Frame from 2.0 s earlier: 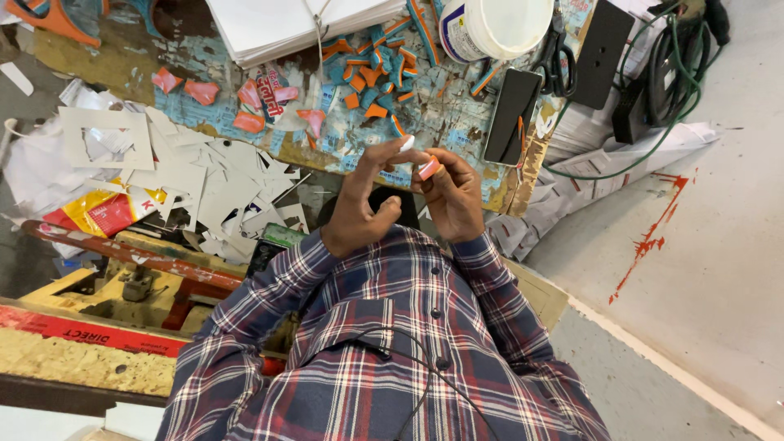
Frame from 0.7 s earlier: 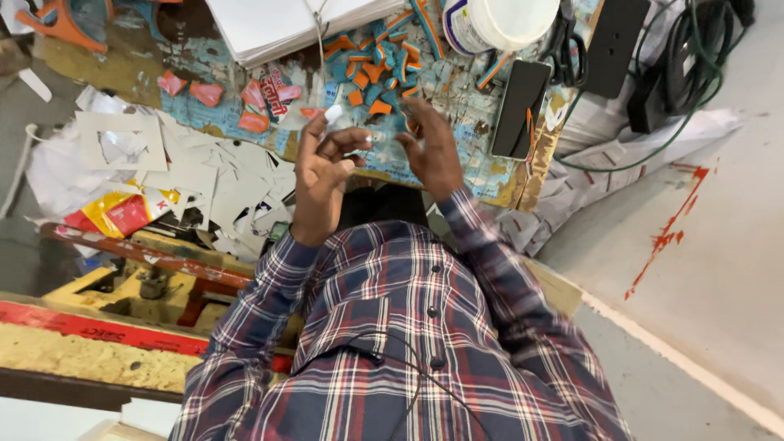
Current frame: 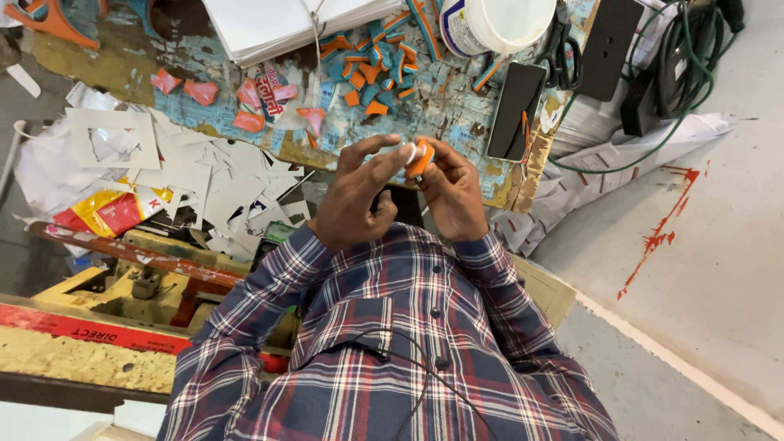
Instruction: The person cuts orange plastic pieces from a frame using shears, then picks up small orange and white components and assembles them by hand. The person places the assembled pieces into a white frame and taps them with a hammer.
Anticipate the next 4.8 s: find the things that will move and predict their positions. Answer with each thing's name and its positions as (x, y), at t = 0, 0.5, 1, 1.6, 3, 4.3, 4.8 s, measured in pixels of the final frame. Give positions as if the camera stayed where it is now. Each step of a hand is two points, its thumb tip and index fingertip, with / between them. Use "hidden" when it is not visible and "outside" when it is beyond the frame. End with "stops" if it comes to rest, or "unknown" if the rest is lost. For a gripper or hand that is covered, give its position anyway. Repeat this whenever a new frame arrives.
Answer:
small orange and blue plastic piece: (420, 158) (419, 162) (434, 152) (447, 127) stops
small orange and blue plastic piece: (376, 109) (376, 109) (376, 109) (376, 109) (414, 153) (457, 117) (442, 113)
left hand: (384, 192)/(407, 146) (382, 206)/(410, 151) (385, 214)/(412, 193) (288, 162)/(285, 111) (381, 187)/(369, 121) (357, 184)/(365, 140) (308, 169)/(304, 119)
right hand: (430, 165)/(419, 138) (433, 168)/(418, 140) (446, 161)/(432, 135) (457, 140)/(467, 115) (427, 157)/(421, 139) (461, 123)/(467, 112) (453, 122)/(458, 106)

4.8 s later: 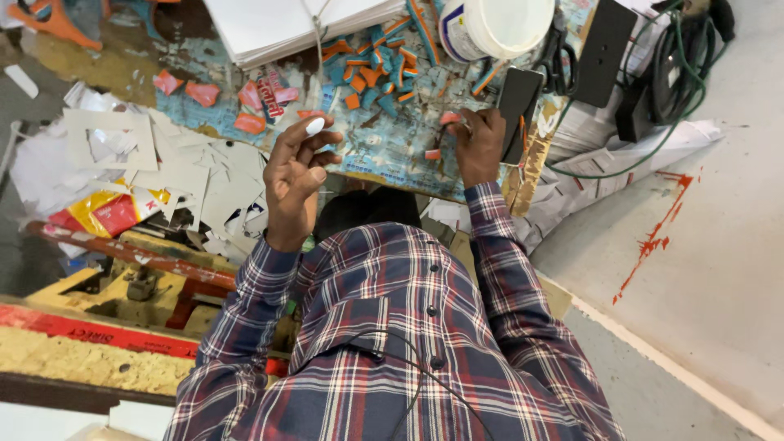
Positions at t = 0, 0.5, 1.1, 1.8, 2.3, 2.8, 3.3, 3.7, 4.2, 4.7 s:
small orange and blue plastic piece: hidden hidden hidden (397, 142) (420, 157) (439, 149) (461, 169) stops
left hand: (318, 170)/(316, 120) (321, 166)/(318, 118) (325, 170)/(321, 123) (389, 164)/(385, 132) (376, 189)/(416, 171) (379, 181)/(394, 173) (302, 140)/(286, 104) (317, 146)/(300, 106) (315, 149)/(300, 114) (361, 174)/(364, 116)
right hand: (458, 127)/(463, 112) (397, 123)/(393, 98) (397, 88)/(408, 56) (413, 147)/(411, 113) (436, 160)/(423, 142) (454, 159)/(445, 130) (463, 180)/(482, 161) (382, 115)/(385, 86) (385, 76)/(385, 48) (412, 149)/(405, 130)

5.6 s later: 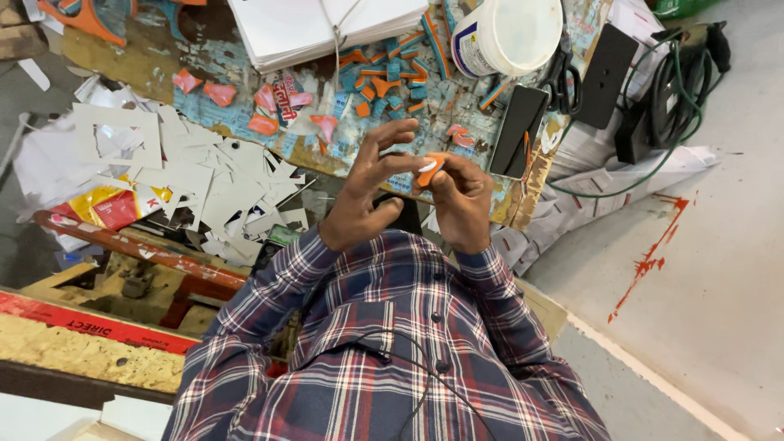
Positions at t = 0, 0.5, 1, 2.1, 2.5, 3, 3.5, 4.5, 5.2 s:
small orange and blue plastic piece: (429, 170) (437, 171) (489, 187) (478, 186) stops
small orange and blue plastic piece: hidden hidden hidden hidden (380, 156) (423, 160) (430, 161) (426, 162) (382, 148)
left hand: (393, 204)/(423, 162) (390, 211)/(429, 193) (310, 167)/(314, 121) (312, 167)/(312, 123) (368, 167)/(354, 125) (401, 173)/(406, 142) (393, 181)/(422, 163) (386, 182)/(419, 161) (301, 147)/(291, 116)
right hand: (442, 174)/(429, 154) (450, 172)/(437, 158) (491, 193)/(495, 192) (390, 131)/(396, 109) (394, 163)/(396, 151) (438, 171)/(431, 154) (441, 179)/(442, 166) (445, 173)/(442, 165) (408, 153)/(403, 144)

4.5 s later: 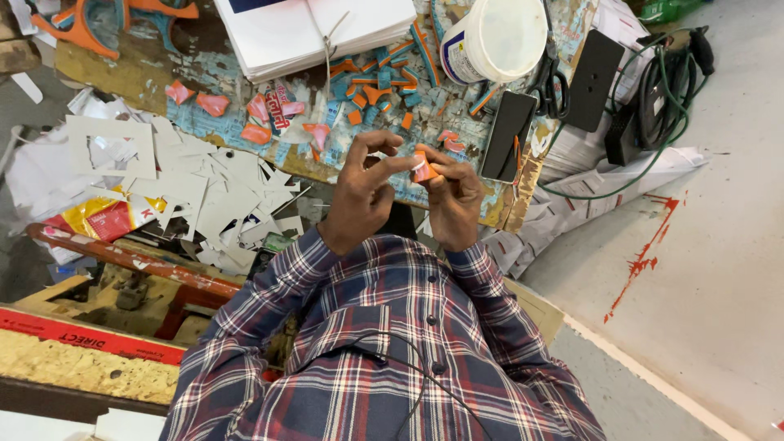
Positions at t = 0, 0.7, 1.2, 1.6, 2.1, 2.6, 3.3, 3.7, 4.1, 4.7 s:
small orange and blue plastic piece: (421, 167) (377, 154) stops
small orange and blue plastic piece: (375, 94) (375, 94) (370, 88) (375, 106) (389, 157) (396, 168) (411, 159) (428, 131) (411, 149) (411, 149)
left hand: (382, 187)/(414, 166) (296, 152)/(286, 121) (304, 155)/(296, 128) (335, 162)/(321, 127) (380, 158)/(366, 120) (365, 167)/(401, 148) (368, 180)/(405, 168) (333, 156)/(326, 121) (304, 157)/(294, 116) (344, 164)/(341, 125)
right hand: (440, 178)/(438, 169) (404, 156)/(399, 148) (370, 99)/(372, 78) (377, 118)/(381, 104) (399, 159)/(390, 140) (413, 162)/(400, 150) (426, 160)/(416, 150) (432, 131)/(439, 125) (429, 148)/(424, 138) (408, 120)/(412, 98)

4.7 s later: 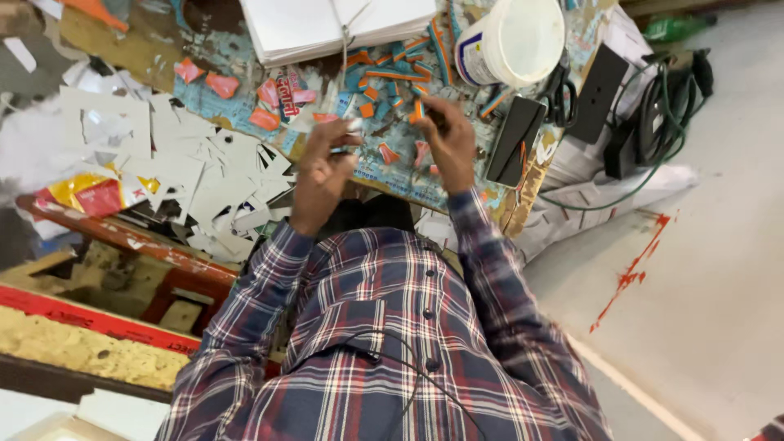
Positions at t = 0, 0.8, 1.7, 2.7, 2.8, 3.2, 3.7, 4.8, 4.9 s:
small orange and blue plastic piece: (418, 110) (430, 147) (438, 115) (439, 124) stops
small orange and blue plastic piece: hidden hidden hidden (397, 152) (406, 153) (427, 152) (426, 156) (357, 155) (357, 155)
left hand: (354, 162)/(354, 123) (385, 177)/(421, 153) (333, 157)/(322, 118) (352, 173)/(382, 132) (360, 169)/(401, 138) (380, 169)/(418, 161) (380, 183)/(415, 165) (360, 170)/(344, 122) (355, 163)/(329, 120)
right hand: (420, 120)/(424, 99) (442, 158)/(434, 136) (443, 123)/(448, 110) (409, 154)/(397, 149) (420, 161)/(407, 154) (440, 157)/(429, 159) (436, 162)/(426, 162) (379, 129)/(364, 99) (373, 122)/(364, 98)

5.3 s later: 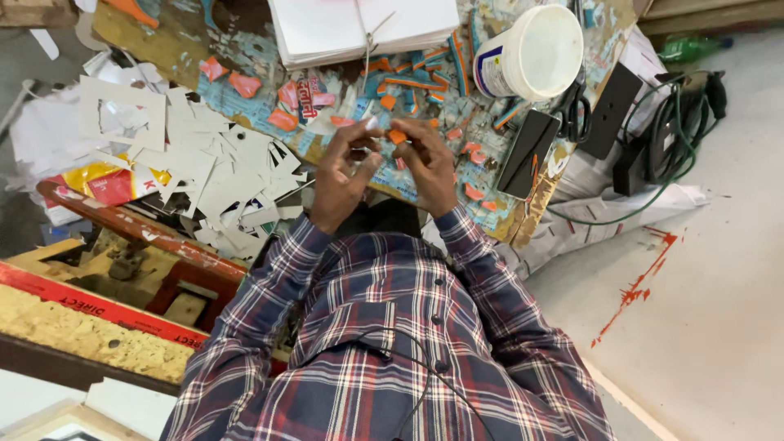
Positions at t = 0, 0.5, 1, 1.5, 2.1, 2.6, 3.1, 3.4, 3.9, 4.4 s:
small orange and blue plastic piece: (397, 136) (417, 146) (414, 149) (406, 133) hidden hidden (420, 139) (420, 139) (420, 139) hidden
small orange and blue plastic piece: (388, 102) (388, 102) (388, 102) (388, 102) (388, 102) (407, 141) (437, 144) (435, 147) (431, 149) (390, 125)
left hand: (377, 159)/(372, 124) (378, 170)/(413, 139) (376, 169)/(415, 143) (365, 145)/(369, 111) (344, 136)/(346, 114) (381, 163)/(407, 137) (403, 171)/(418, 149) (397, 158)/(438, 141) (395, 167)/(434, 156) (358, 138)/(360, 110)
right hand: (401, 149)/(397, 125) (422, 155)/(445, 152) (422, 159)/(442, 156) (410, 141)/(415, 126) (383, 111)/(390, 88) (408, 152)/(410, 122) (439, 154)/(441, 136) (442, 155)/(439, 134) (443, 156)/(432, 139) (401, 130)/(395, 117)

